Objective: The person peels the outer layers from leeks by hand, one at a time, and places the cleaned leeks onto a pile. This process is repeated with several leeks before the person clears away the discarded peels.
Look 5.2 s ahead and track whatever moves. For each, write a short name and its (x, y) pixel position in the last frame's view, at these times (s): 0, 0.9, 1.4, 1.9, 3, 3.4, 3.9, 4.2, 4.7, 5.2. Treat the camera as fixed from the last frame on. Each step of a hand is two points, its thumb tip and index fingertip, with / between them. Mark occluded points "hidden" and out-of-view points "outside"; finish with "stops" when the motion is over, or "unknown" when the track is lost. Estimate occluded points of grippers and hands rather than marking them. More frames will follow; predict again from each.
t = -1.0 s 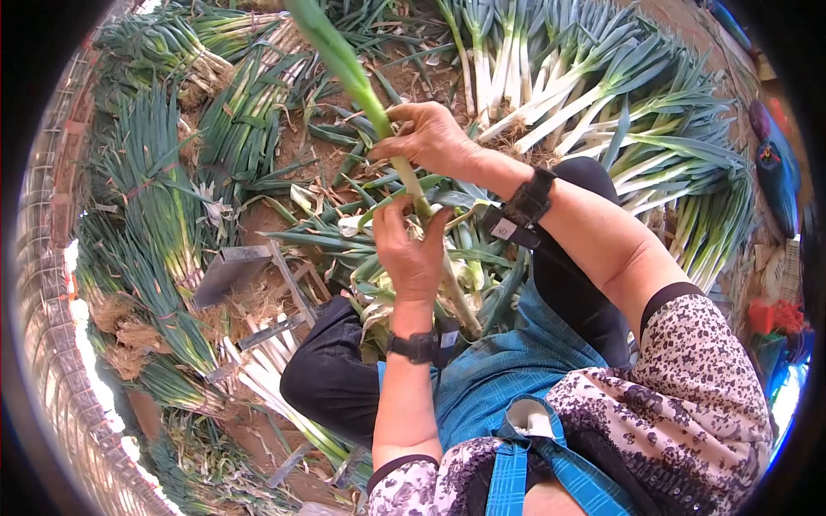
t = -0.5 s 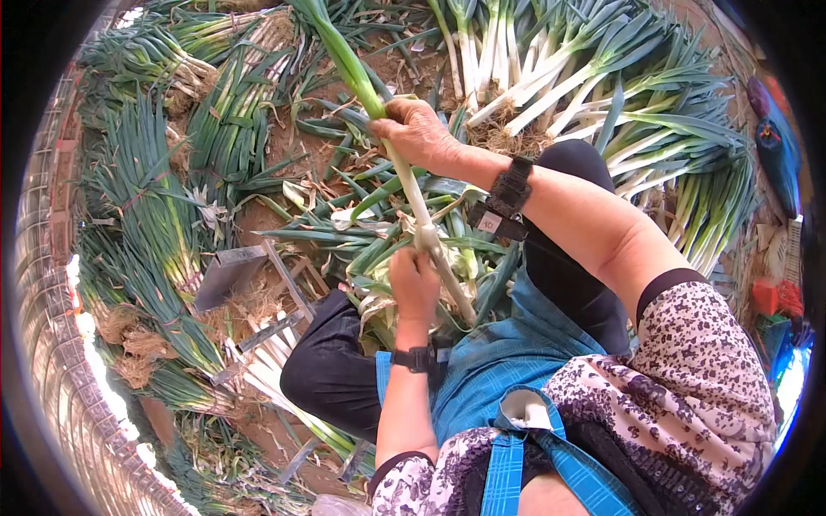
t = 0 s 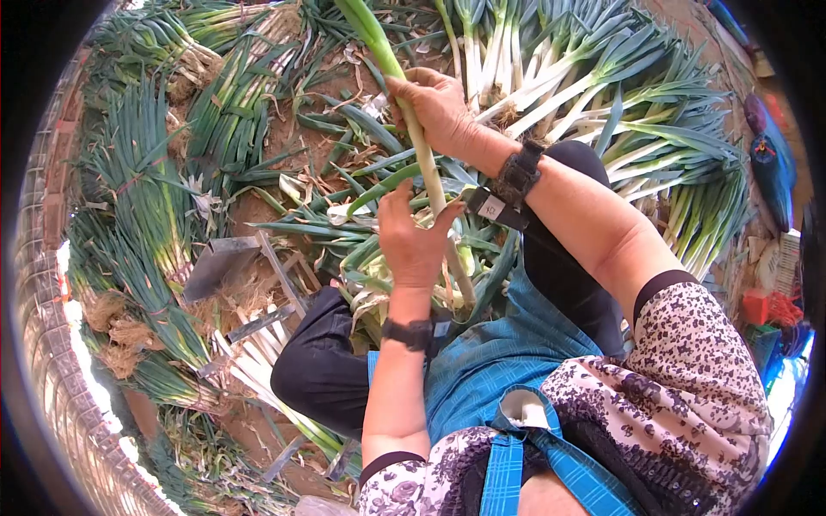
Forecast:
long leek with white stalk: (418, 139) (437, 129) (424, 151) (437, 160) (441, 111) (441, 100) (457, 110) (485, 137) (463, 114) (414, 121)
left hand: (442, 202)/(413, 187) (451, 193)/(448, 185) (416, 203)/(425, 203) (464, 273)/(446, 258) (438, 397)/(424, 389) (412, 147)/(417, 160) (349, 282)/(348, 290) (459, 288)/(451, 282) (426, 410)/(429, 409) (388, 201)/(395, 200)
right hand: (387, 80)/(389, 87) (418, 45)/(402, 68) (387, 77)/(375, 84) (409, 77)/(407, 80) (488, 26)/(483, 37) (501, 18)/(490, 29) (492, 7)/(482, 19) (505, 25)/(499, 36) (487, 42)/(485, 48) (478, 62)/(469, 58)

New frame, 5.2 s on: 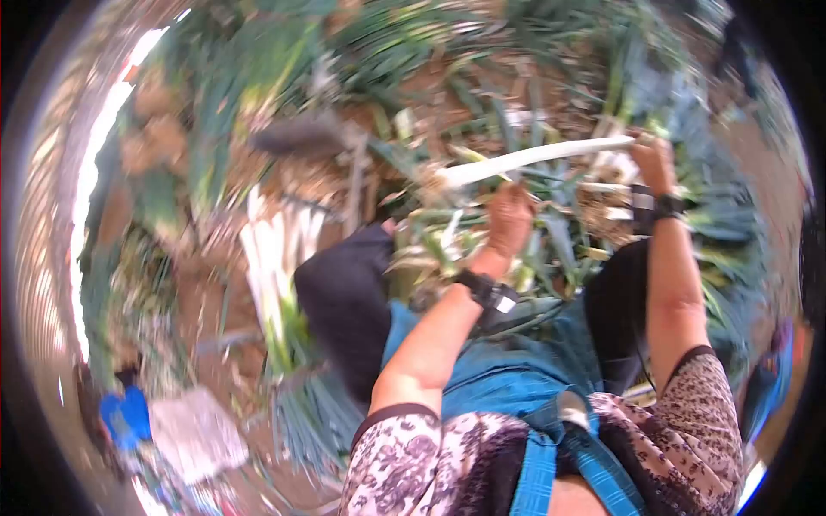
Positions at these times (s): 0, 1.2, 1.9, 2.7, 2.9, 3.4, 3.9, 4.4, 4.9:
bunch of leek peels and leaves: (454, 245) (454, 245) (461, 245) (475, 237) (472, 244) (462, 228) (429, 49) outside hidden
left hand: (532, 187)/(530, 191) (216, 438)/(204, 431) (384, 312)/(402, 341) (450, 278)/(469, 294) (449, 288)/(465, 306) (447, 266)/(458, 287) (398, 94)/(412, 126) outside unknown
right hand: (637, 146)/(631, 139) (565, 141)/(563, 140) (539, 161)/(559, 161) (510, 179)/(500, 166) (488, 181)/(496, 185) (486, 162)/(493, 193) outside outside unknown

